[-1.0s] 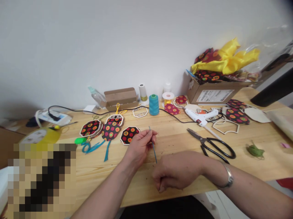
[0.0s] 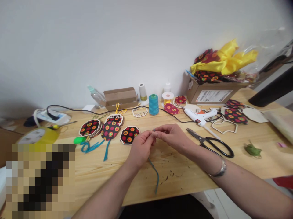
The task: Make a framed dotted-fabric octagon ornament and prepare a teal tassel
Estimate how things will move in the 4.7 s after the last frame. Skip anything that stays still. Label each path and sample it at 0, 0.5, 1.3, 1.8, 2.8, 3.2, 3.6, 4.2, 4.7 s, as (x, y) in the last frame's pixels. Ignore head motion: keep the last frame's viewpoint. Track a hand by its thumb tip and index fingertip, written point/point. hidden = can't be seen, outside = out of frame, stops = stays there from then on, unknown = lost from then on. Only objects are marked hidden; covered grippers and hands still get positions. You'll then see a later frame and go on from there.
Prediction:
teal thread bundle: (152, 165) (152, 164) (148, 163) (145, 160) (147, 159) stops
black-handled scissors: (204, 141) (204, 141) (201, 142) (203, 145) (198, 124) (180, 143) (174, 142) (168, 138) (169, 138)
left hand: (156, 133)/(155, 143) (158, 133)/(157, 139) (152, 130)/(153, 132) (148, 129)/(150, 131) (149, 128)/(151, 131) (150, 128)/(151, 130) (150, 128)/(152, 131) (151, 130)/(152, 133) (152, 130)/(153, 133)
right hand: (153, 133)/(151, 136) (155, 130)/(155, 134) (209, 148)/(203, 144) (213, 149)/(206, 142) (197, 129)/(202, 130) (174, 152)/(175, 148) (167, 144)/(172, 153) (163, 143)/(175, 148) (163, 144)/(176, 147)

